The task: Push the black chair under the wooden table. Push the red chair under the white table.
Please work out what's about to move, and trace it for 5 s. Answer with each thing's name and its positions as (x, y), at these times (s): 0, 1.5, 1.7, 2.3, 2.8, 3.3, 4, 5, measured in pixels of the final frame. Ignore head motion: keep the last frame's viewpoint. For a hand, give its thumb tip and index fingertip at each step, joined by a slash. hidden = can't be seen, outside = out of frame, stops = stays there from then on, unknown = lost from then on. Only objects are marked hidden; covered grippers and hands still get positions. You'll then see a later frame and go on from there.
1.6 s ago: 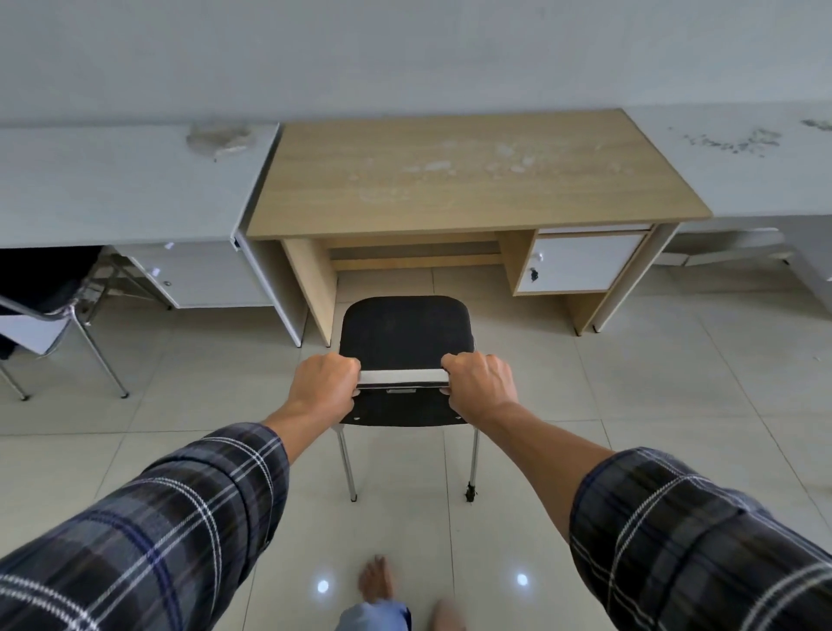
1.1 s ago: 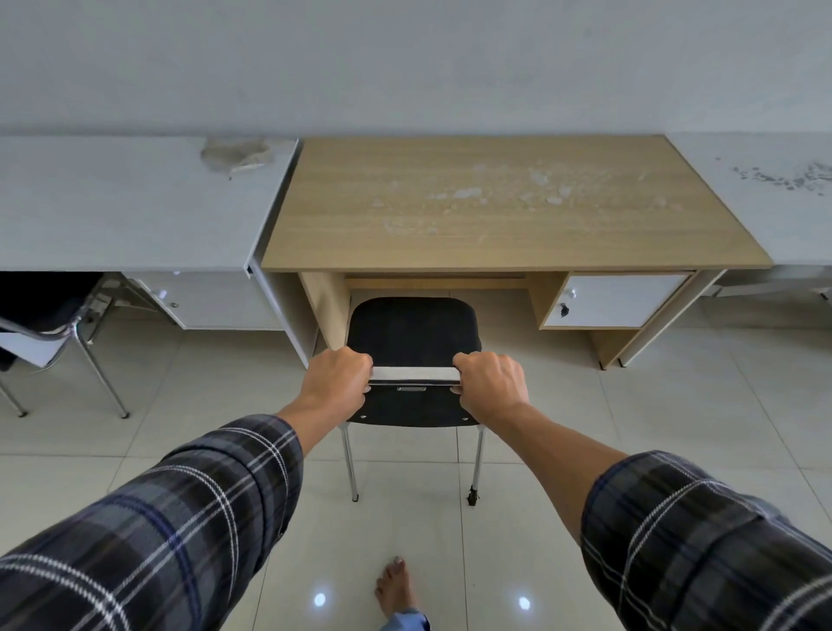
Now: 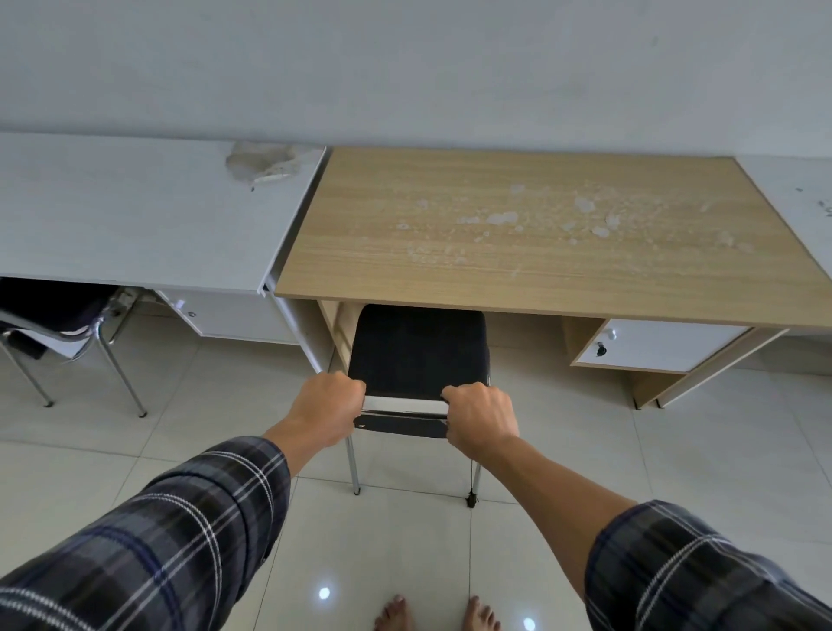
black padded chair with chrome frame: (416, 386) (394, 357) (401, 357) (401, 344) (392, 317) stops
left hand: (343, 404)/(346, 402) (325, 301)/(331, 306) (338, 312)/(337, 306) (340, 355)/(350, 304) (447, 399)/(466, 342) outside/(724, 614) unknown
right hand: (458, 419)/(453, 413) (428, 311)/(423, 310) (423, 313)/(423, 306) (434, 346)/(443, 304) (512, 435)/(558, 395) outside unknown

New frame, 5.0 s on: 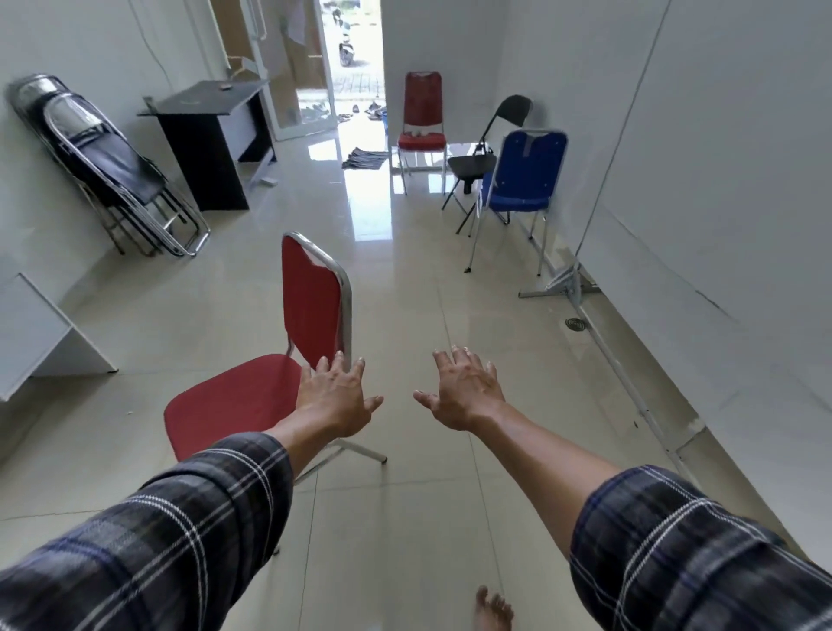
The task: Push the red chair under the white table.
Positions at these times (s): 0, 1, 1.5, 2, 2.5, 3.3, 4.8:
red padded chair with chrome frame: (273, 377) (273, 377) (264, 380) (269, 386) (252, 396) (180, 428) outside
left hand: (383, 392)/(360, 353) (333, 247)/(290, 251) (329, 244)/(323, 273) (334, 278)/(331, 282) (315, 295)/(308, 298) (220, 341)/(213, 343) outside
right hand: (415, 389)/(439, 351) (334, 251)/(315, 225) (314, 250)/(290, 247) (311, 250)/(298, 252) (294, 257)/(293, 263) (217, 287)/(216, 295) outside

